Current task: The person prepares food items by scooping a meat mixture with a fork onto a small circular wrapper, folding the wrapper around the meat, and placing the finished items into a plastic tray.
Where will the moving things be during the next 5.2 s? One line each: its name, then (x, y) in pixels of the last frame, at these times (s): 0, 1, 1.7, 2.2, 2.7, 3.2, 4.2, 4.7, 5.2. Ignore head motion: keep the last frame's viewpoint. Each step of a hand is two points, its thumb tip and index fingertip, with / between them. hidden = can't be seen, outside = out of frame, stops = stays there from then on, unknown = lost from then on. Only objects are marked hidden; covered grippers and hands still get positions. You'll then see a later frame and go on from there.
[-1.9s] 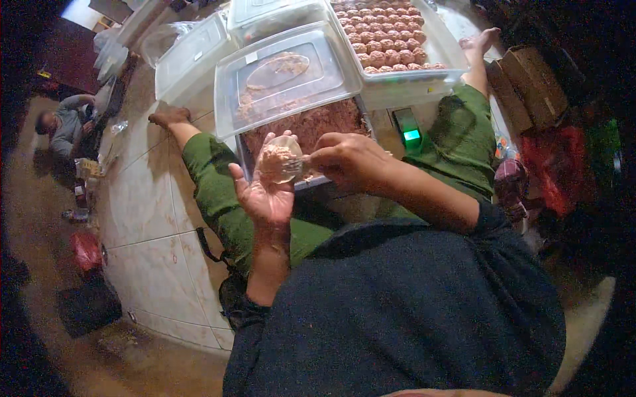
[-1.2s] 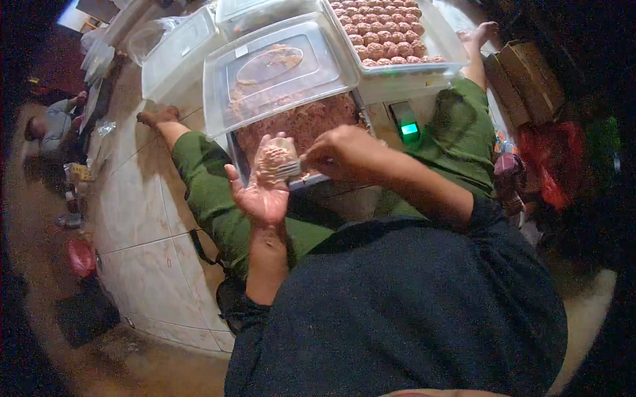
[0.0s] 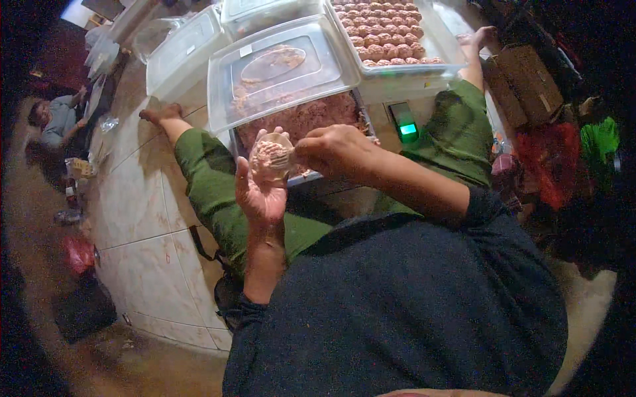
metal fork: (293, 154) (321, 154) (312, 153) (314, 136) (319, 129) (306, 139) (313, 148) (307, 159) (316, 143)
round wrapper with meat filling: (271, 156) (280, 160) (285, 160) (308, 169) (272, 156) (273, 169) (274, 174) (261, 169) (263, 168)
left hand: (234, 159)/(266, 132) (245, 154)/(273, 135) (223, 161)/(282, 135) (275, 157)/(286, 150) (271, 141)/(266, 108) (307, 152)/(274, 121) (308, 156)/(208, 142) (301, 158)/(209, 143) (303, 154)/(214, 135)
right hand: (308, 159)/(303, 155) (336, 154)/(335, 149) (328, 152)/(321, 142) (316, 154)/(314, 155) (325, 132)/(309, 140) (310, 156)/(306, 149) (313, 169)/(312, 159) (311, 176)/(311, 168) (315, 160)/(316, 155)

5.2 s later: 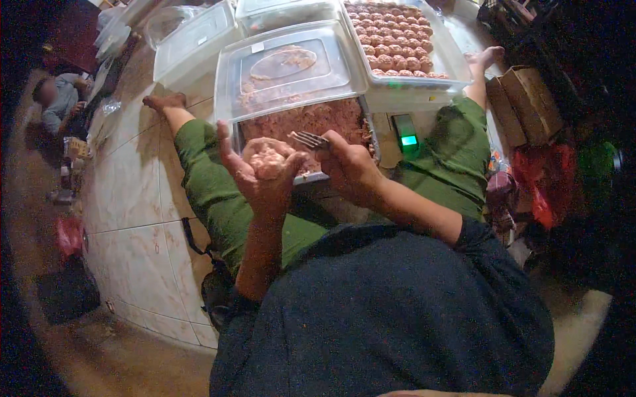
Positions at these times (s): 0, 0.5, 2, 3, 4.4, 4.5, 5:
metal fork: (321, 144) (303, 150) (321, 157) (346, 116) (303, 156) (305, 159) (317, 168)
round wrapper with meat filling: (267, 163) (269, 160) (294, 162) (277, 161) (285, 170) (285, 173) (300, 176)
left hand: (308, 152)/(221, 124) (301, 155)/(272, 126) (307, 151)/(248, 122) (293, 160)/(243, 128) (315, 171)/(301, 163) (318, 171)/(304, 168) (318, 173)/(312, 170)
right hand: (318, 161)/(320, 156) (318, 153)/(316, 143) (332, 160)/(327, 153) (351, 118)/(349, 115) (320, 162)/(305, 154) (326, 165)/(313, 158) (341, 168)/(336, 163)

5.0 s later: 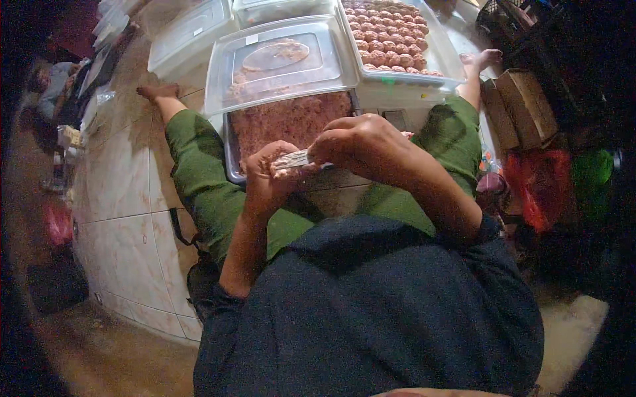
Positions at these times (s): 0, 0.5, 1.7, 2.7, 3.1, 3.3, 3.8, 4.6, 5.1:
metal fork: (304, 157) (311, 159) (308, 152) (318, 152) (295, 160) (302, 149) (304, 147) (327, 142) (339, 139)
round wrapper with meat filling: (286, 165) (285, 165) (286, 165) (286, 157) (279, 161) (280, 161) (281, 156) (319, 152) (394, 121)
left hand: (304, 161)/(299, 159) (302, 160)/(299, 147) (302, 163)/(294, 144) (304, 156)/(256, 116) (295, 158)/(288, 154) (297, 159)/(284, 151) (303, 153)/(279, 127) (340, 192)/(294, 118) (287, 139)/(253, 116)
right hand: (328, 158)/(323, 153) (323, 167)/(322, 158) (321, 161)/(315, 150) (330, 157)/(324, 150) (315, 170)/(308, 160) (318, 158)/(312, 150) (318, 153)/(311, 148) (323, 167)/(311, 122) (385, 120)/(391, 118)

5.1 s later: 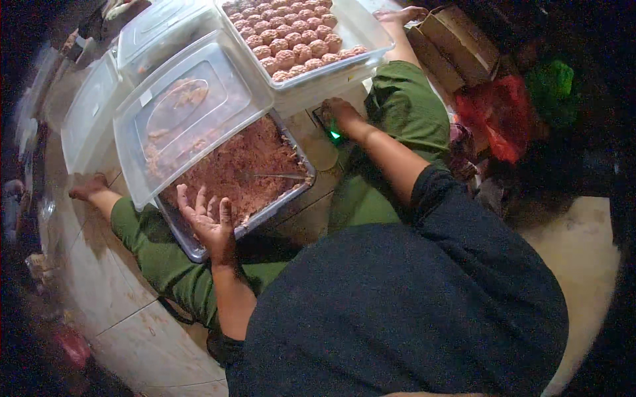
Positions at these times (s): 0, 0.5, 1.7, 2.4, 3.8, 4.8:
round wrapper with meat filling: (327, 112) (330, 112) (353, 25) outside hidden hidden
spare round wrappers: (320, 154) (320, 154) (320, 154) (320, 154) (301, 135) (297, 205)
left hand: (225, 197)/(181, 187) (224, 201)/(221, 199) (224, 203)/(215, 193) (226, 202)/(215, 192) (213, 195)/(210, 191) (284, 201)/(279, 192)
right hand: (318, 118)/(322, 111) (351, 96)/(347, 92) (347, 28)/(350, 18) (337, 6)/outside (296, 138)/(291, 130) (288, 185)/(282, 178)

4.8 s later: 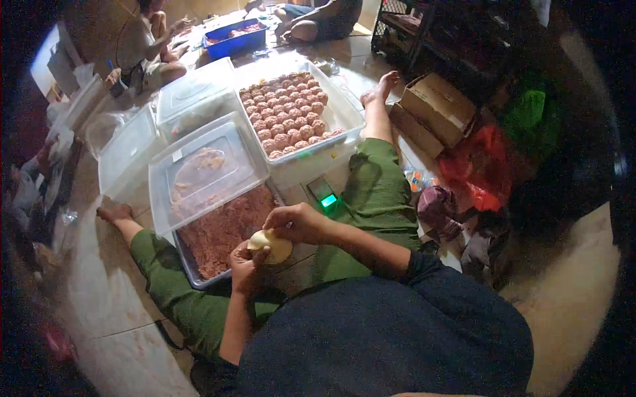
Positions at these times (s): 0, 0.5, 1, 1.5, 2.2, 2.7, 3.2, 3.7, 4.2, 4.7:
metal fork: (265, 230) (265, 230) (265, 230) (265, 230) (260, 223) (257, 218) (235, 212) (217, 220) (223, 228) (250, 213)
round dumpling wrapper: (263, 244) (247, 251) (207, 257) (158, 268) (160, 266) (173, 257) (171, 259) (174, 255) (187, 258) (199, 252)
spare round wrappers: (277, 249) (257, 257) (296, 185) hidden hidden hidden hidden hidden hidden hidden
left hand: (269, 246)/(267, 241) (238, 245)/(252, 243) (195, 259)/(189, 255) (153, 271)/(155, 264) (160, 267)/(158, 256) (168, 260)/(170, 249) (158, 261)/(164, 247) (164, 255)/(163, 245) (172, 258)/(178, 243) (180, 254)/(187, 237)
right hand: (272, 234)/(269, 228) (255, 252)/(249, 240) (297, 178)/(293, 172) (342, 115)/(340, 111) (308, 103)/(317, 101) (264, 224)/(256, 222) (208, 231)/(206, 228) (209, 246)/(213, 247) (229, 230)/(233, 226) (260, 212)/(258, 209)

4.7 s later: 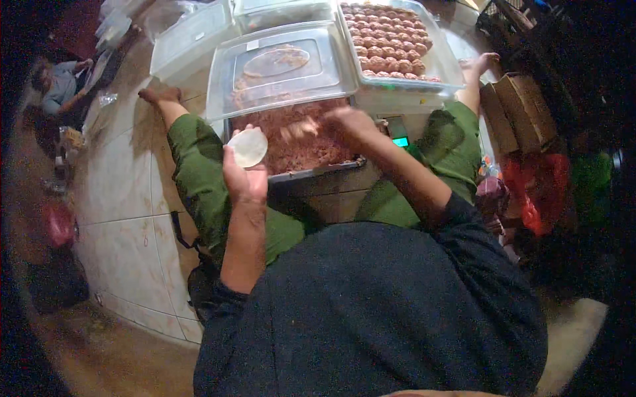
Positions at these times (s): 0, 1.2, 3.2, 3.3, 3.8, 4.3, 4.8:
metal fork: (320, 123) (316, 111) (371, 91) (363, 113) (336, 143) (287, 140) (332, 118)
round dumpling wrapper: (247, 148) (264, 154) (258, 153) (251, 153) (252, 157) (257, 157) (251, 157)
left hand: (225, 145)/(239, 129) (242, 147)/(260, 133) (203, 153)/(256, 130) (199, 154)/(250, 131) (204, 156)/(250, 136) (240, 147)/(261, 129) (222, 149)/(250, 134)
right hand: (329, 127)/(327, 123) (318, 117)/(318, 111) (346, 111)/(353, 108) (344, 120)/(353, 118) (341, 146)/(338, 144) (291, 154)/(291, 147) (347, 122)/(337, 116)

